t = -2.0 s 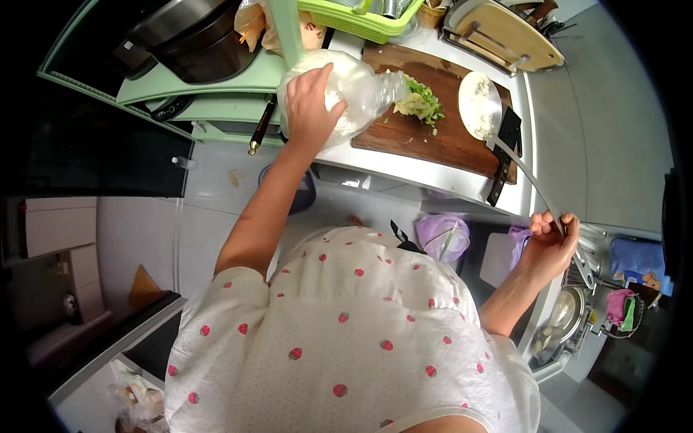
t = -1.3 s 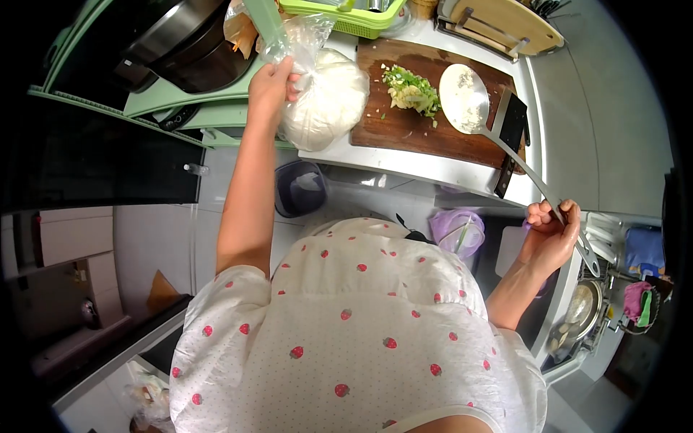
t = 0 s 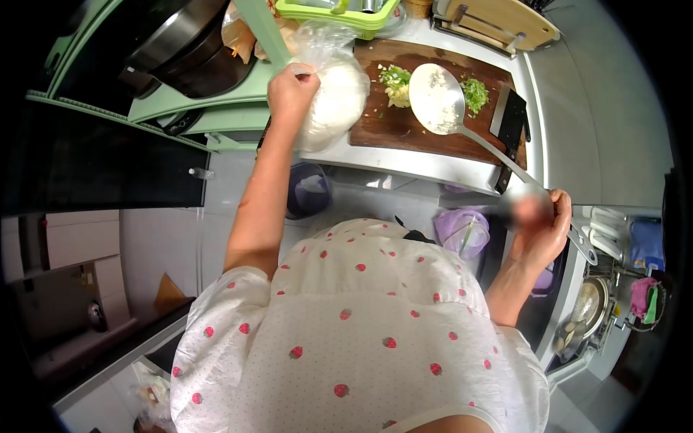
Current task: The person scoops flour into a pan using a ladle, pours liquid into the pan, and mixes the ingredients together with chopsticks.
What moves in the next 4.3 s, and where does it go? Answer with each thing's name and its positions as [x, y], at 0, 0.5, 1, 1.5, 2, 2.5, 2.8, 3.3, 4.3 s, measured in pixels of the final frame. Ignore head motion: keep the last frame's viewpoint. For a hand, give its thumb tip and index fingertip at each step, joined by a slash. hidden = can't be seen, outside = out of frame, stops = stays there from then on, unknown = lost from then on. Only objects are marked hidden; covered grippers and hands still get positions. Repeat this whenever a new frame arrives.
long metal ladle: [484, 143] [494, 173] [426, 419] outside outside [128, 396] [127, 401] [133, 414] [134, 414]
left hand: [311, 77]/[308, 73] [331, 75]/[333, 67] [447, 300]/[445, 301] [371, 418]/[374, 417] [271, 424]/[268, 421] [184, 410]/[183, 407] [173, 412]/[174, 409] [169, 418]/[170, 423] [171, 417]/[175, 417]
right hand: [569, 200]/[552, 195] [553, 234]/[535, 229] [417, 432]/[415, 423] outside [170, 429]/[174, 427] [109, 386]/[113, 385] [111, 391]/[113, 390] [121, 409]/[123, 407] [127, 412]/[128, 409]

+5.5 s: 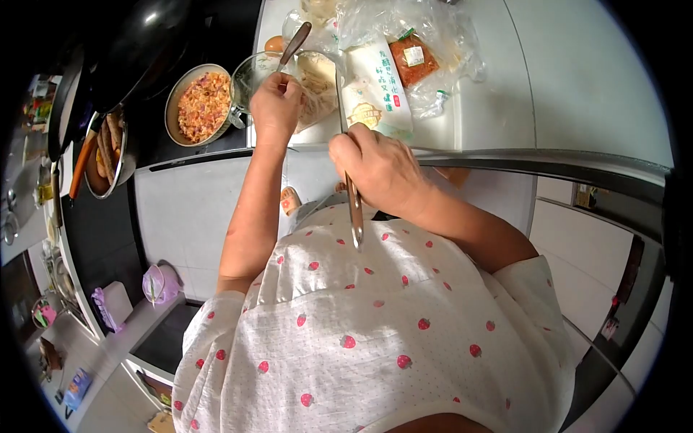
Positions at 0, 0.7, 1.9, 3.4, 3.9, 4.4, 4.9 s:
long metal ladle: [342, 117] [341, 116] [379, 62] [160, 141] [77, 315] [65, 310] [49, 293]
small clear bag of pinkish powder: [315, 97] [315, 95] [326, 97] [270, 119] [270, 119] hidden hidden
left hand: [294, 81]/[296, 86] [313, 116]/[300, 107] [311, 71]/[320, 58] [146, 198]/[141, 184] [115, 320]/[111, 313] [99, 326]/[98, 322] [82, 324]/[82, 320]
right hand: [343, 160]/[345, 151] [346, 156]/[349, 143] [415, 33]/[398, 43] [137, 41]/[151, 63] [53, 303]/[59, 304] [48, 298]/[53, 300] [38, 284]/[40, 284]

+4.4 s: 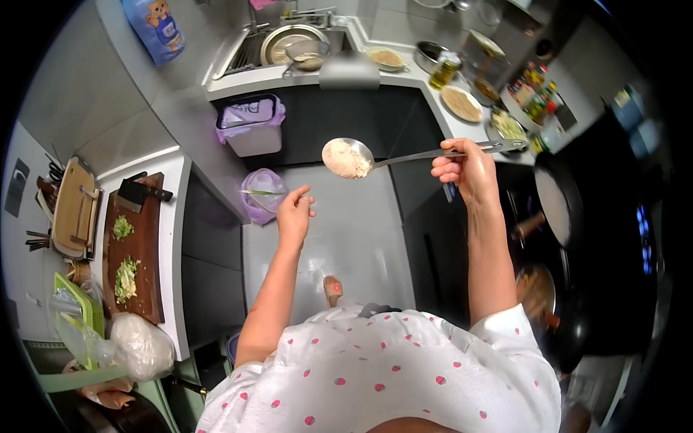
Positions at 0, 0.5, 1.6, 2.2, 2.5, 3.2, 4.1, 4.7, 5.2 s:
long metal ladle: [403, 158] [349, 42] [332, 33] [324, 35] [323, 25] [305, 15] [297, 14] [289, 21] [273, 31]
translucent gray pan with handle: [307, 56] [307, 56] [305, 48] [299, 37] [292, 39] [274, 59] [265, 63] stops
left hand: [307, 197]/[308, 187] [263, 88]/[267, 89] [311, 47]/[313, 50] [308, 35]/[313, 38] [303, 35]/[307, 39] [280, 57]/[284, 59] [255, 62]/[251, 67] [290, 22]/[294, 23] [272, 28]/[279, 31]
right hand: [461, 140]/[445, 144] [383, 30]/[376, 34] [334, 45]/[335, 40] [331, 47]/[330, 40] [328, 41]/[327, 27] [322, 13]/[318, 15] [308, 9]/[308, 14] [294, 20]/[294, 18] [297, 22]/[293, 25]

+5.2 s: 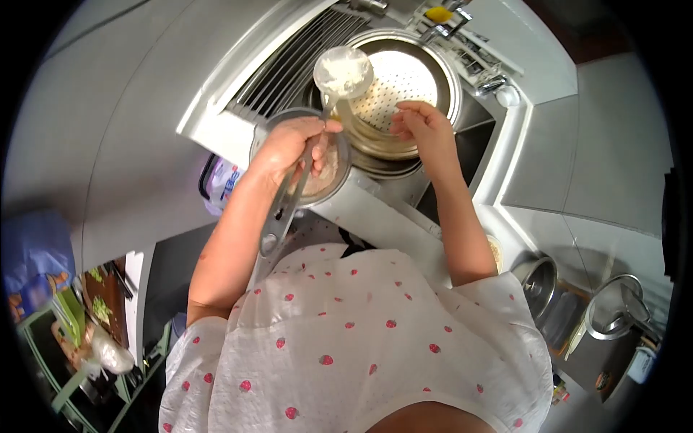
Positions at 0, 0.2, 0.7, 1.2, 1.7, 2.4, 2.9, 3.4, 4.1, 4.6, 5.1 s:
long metal ladle: [319, 124] [275, 137] [314, 115] [377, 114] [394, 101] [403, 83] [407, 87] [409, 90] [406, 91] [391, 91] [316, 127]
left hand: [321, 118]/[338, 130] [277, 125]/[299, 133] [319, 113]/[334, 115] [382, 107]/[388, 111] [399, 99]/[405, 100] [409, 86]/[413, 87] [412, 87]/[416, 90] [413, 89]/[417, 92] [412, 89]/[415, 93] [396, 91]/[400, 97] [319, 128]/[331, 127]
right hand: [407, 114]/[398, 107] [383, 120]/[375, 114] [334, 194]/[321, 196] [387, 180]/[376, 178] [430, 63]/[427, 55] outside outside outside outside outside [370, 77]/[352, 67]

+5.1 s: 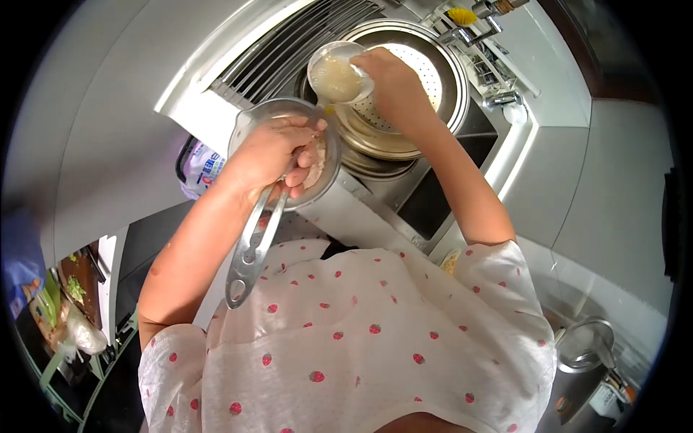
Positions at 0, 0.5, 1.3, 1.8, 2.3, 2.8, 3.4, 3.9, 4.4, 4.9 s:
long metal ladle: [306, 130] [260, 166] [248, 178] [242, 172] [238, 166] [231, 146] [301, 93] [401, 131] [378, 142] [380, 135]
left hand: [310, 132]/[324, 130] [241, 205]/[257, 198] [229, 221]/[242, 213] [222, 210]/[237, 201] [218, 204]/[231, 183] [210, 187]/[223, 162] [309, 95]/[319, 89] [339, 92]/[349, 83] [208, 113]/[219, 107] [241, 207]/[241, 206]
right hand: [377, 75]/[358, 61] [295, 121]/[281, 105] [261, 153]/[242, 143] [284, 133]/[269, 118] [274, 138]/[257, 130] [281, 144]/[271, 144] [327, 152]/[335, 140] [409, 161]/[410, 167] [387, 171]/[391, 174] [390, 121]/[392, 132]

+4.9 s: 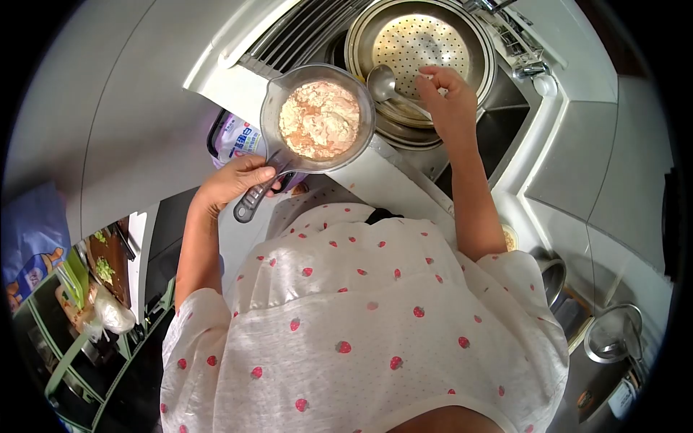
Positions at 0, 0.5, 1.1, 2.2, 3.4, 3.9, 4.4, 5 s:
translucent gray pan with handle: [318, 119] [313, 111] [375, 173] [146, 320] [52, 266] [48, 260] [52, 265] [105, 290]
pair of dark wooden chopsticks: hidden hidden hidden hidden [28, 241] [29, 230] [24, 294] [97, 324]
left hand: [273, 170]/[274, 172] [292, 176]/[291, 182] [323, 257]/[316, 258] [167, 364]/[173, 363] [57, 291]/[60, 290] [52, 286]/[55, 286] [57, 295]/[60, 294] [115, 336]/[120, 337]
right hand: [421, 82]/[424, 94] [312, 124]/[303, 98] [381, 238]/[404, 214] [138, 369]/[126, 373] [28, 240]/[28, 236] [25, 234]/[25, 226] [22, 290]/[21, 292] [121, 337]/[113, 338]

